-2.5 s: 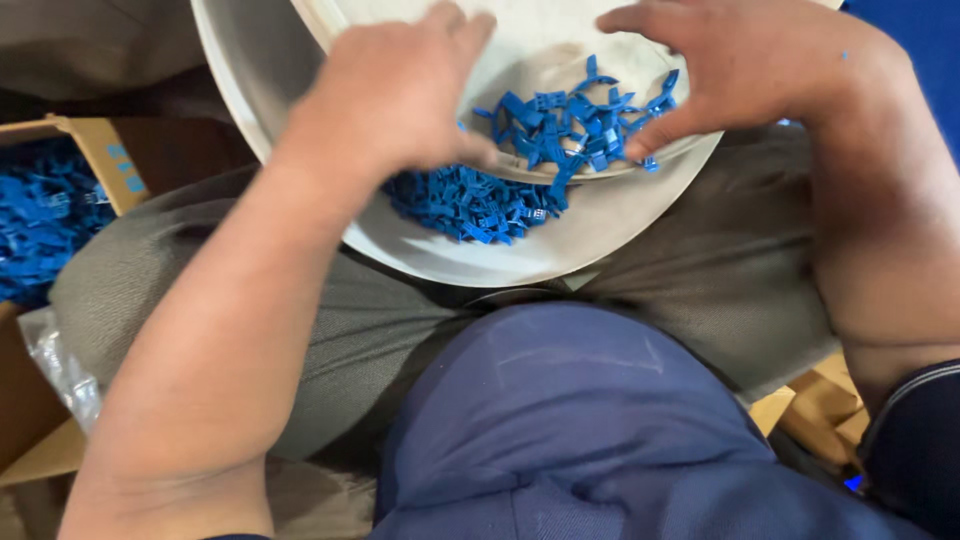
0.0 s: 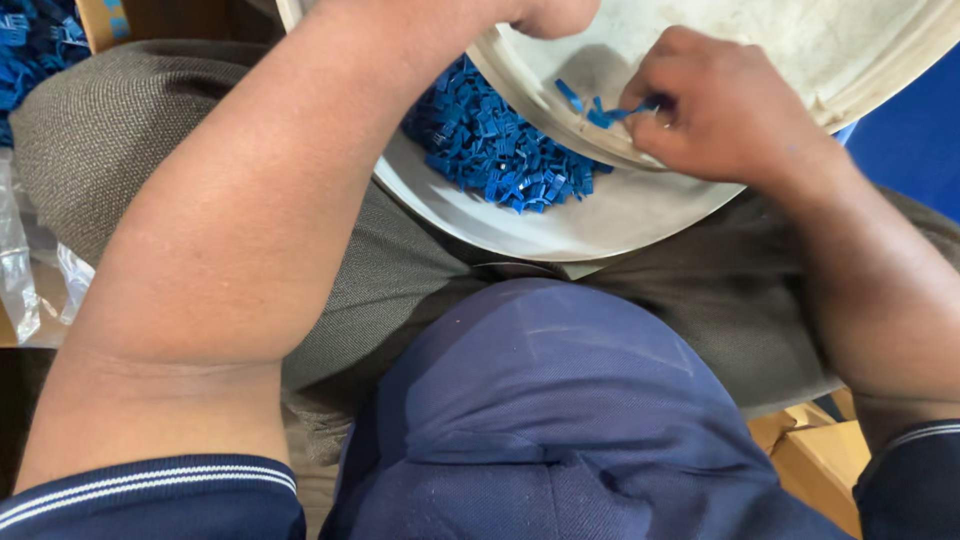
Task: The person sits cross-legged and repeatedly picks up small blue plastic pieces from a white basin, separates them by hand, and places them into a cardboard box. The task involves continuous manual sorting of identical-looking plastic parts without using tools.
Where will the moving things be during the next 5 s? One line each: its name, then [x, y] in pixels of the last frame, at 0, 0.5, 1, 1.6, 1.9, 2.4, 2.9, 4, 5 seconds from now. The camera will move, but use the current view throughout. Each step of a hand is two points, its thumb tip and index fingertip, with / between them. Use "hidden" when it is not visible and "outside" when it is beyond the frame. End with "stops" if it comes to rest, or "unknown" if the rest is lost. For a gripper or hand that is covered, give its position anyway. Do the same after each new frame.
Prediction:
tangled clump of blue plastic pieces: hidden hidden outside [698, 20] [702, 22] [696, 32] outside [676, 36] [726, 49]
right hand: [635, 128]/[627, 108] [731, 26]/outside outside outside outside [707, 31]/outside outside [727, 50]/outside [759, 20]/outside

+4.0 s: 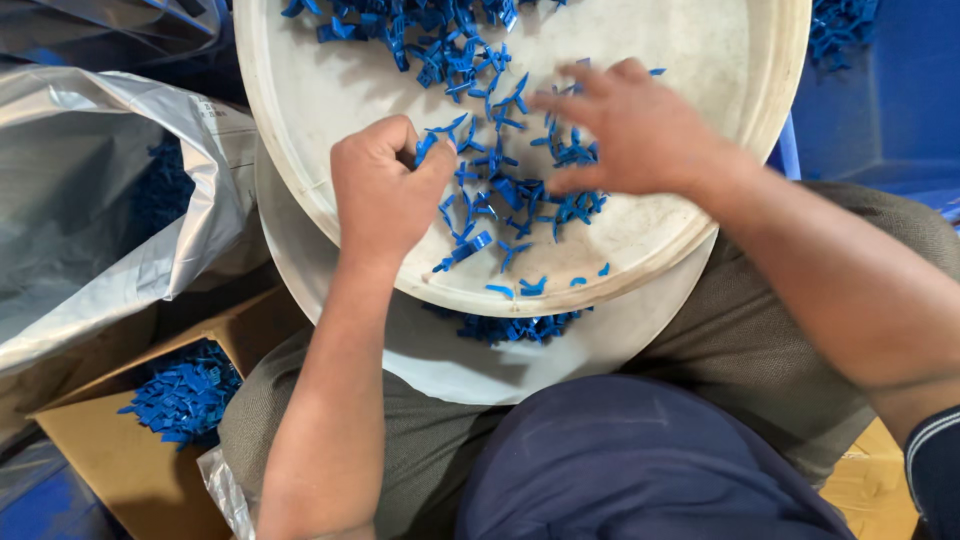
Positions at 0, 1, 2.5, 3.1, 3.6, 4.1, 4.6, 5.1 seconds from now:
tangled clump of blue plastic pieces: [518, 187] [538, 192] [535, 191] hidden hidden hidden hidden hidden
small cluster of blue plastic pieces: hidden hidden [561, 169] [577, 129] [577, 126] [564, 130] [564, 130] hidden
left hand: [451, 156]/[427, 167] [524, 178]/[481, 125] [503, 218]/[481, 181] [548, 212]/[519, 141] [528, 210]/[511, 163] [475, 208]/[474, 206] [468, 204]/[460, 190] [453, 131]/[473, 127]
right hand: [564, 165]/[551, 104] [561, 150]/[546, 130] [561, 171]/[557, 143] [592, 114]/[569, 110] [608, 98]/[598, 91] [628, 92]/[614, 66] [652, 82]/[637, 53] [557, 129]/[550, 95]

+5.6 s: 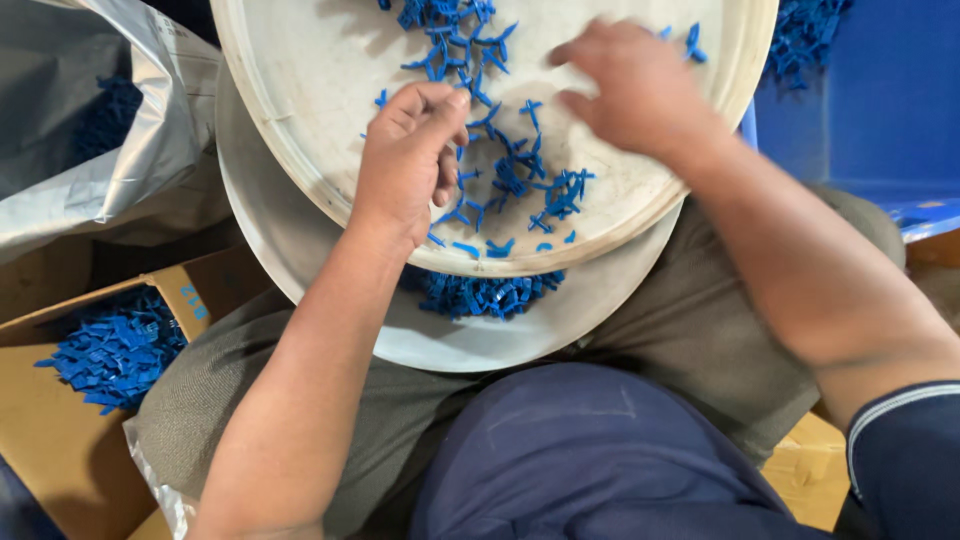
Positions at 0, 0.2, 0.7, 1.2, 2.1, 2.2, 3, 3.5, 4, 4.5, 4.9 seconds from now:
blue three-pronged plastic piece: hidden hidden hidden [533, 117] [461, 207] [494, 153] [616, 100] stops
blue three-pronged plastic piece: hidden hidden hidden hidden hidden hidden hidden hidden [518, 178] [513, 243] [548, 165]
left hand: [456, 100]/[457, 107] [445, 92]/[452, 105] [466, 115]/[468, 128] [439, 163]/[442, 152] [450, 184]/[452, 204] [432, 186]/[434, 203] [418, 179]/[453, 177] [424, 181]/[447, 174] [431, 180]/[440, 175] [497, 207]/[494, 201] [441, 183]/[443, 181]
right hand: [569, 95]/[565, 63] [530, 122]/[532, 98] [559, 175]/[561, 140] [529, 129]/[522, 112] [476, 190]/[483, 171] [511, 127]/[522, 111] [513, 184]/[518, 154] [494, 193]/[504, 161] [505, 190]/[514, 170] [521, 247]/[511, 236] [553, 184]/[545, 167]

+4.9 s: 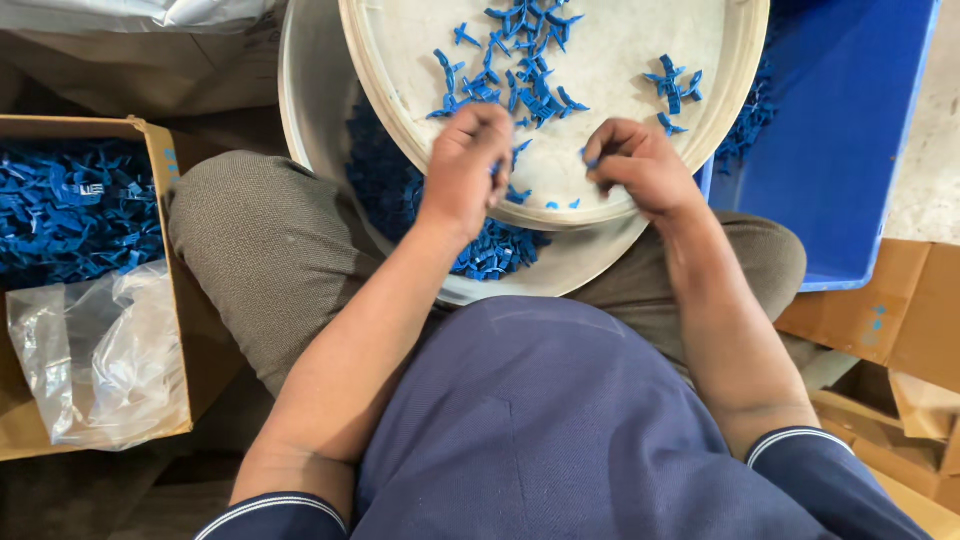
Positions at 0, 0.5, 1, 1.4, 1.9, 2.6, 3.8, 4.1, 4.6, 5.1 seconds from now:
handful of blue plastic clips: [497, 168] [489, 163] [518, 165] [485, 154] [482, 150] [486, 142] [494, 147] [492, 142] [491, 141] [502, 156]
blue three-pronged plastic piece: hidden hidden [540, 184] [624, 142] hidden hidden hidden hidden hidden hidden
left hand: [512, 128]/[514, 128] [513, 125]/[503, 110] [541, 159]/[533, 154] [491, 113]/[495, 110] [475, 101]/[480, 117] [514, 123]/[507, 120] [503, 114]/[498, 105] [511, 118]/[507, 105] [516, 122]/[507, 121] [510, 120]/[511, 119]
right hand: [589, 176]/[587, 160] [544, 122]/[565, 97] [545, 193]/[555, 178] [597, 148]/[606, 122] [604, 109]/[613, 93] [601, 140]/[598, 126] [591, 61]/[560, 29] [580, 64]/[565, 43] [638, 83]/[634, 61] [655, 100]/[658, 97]

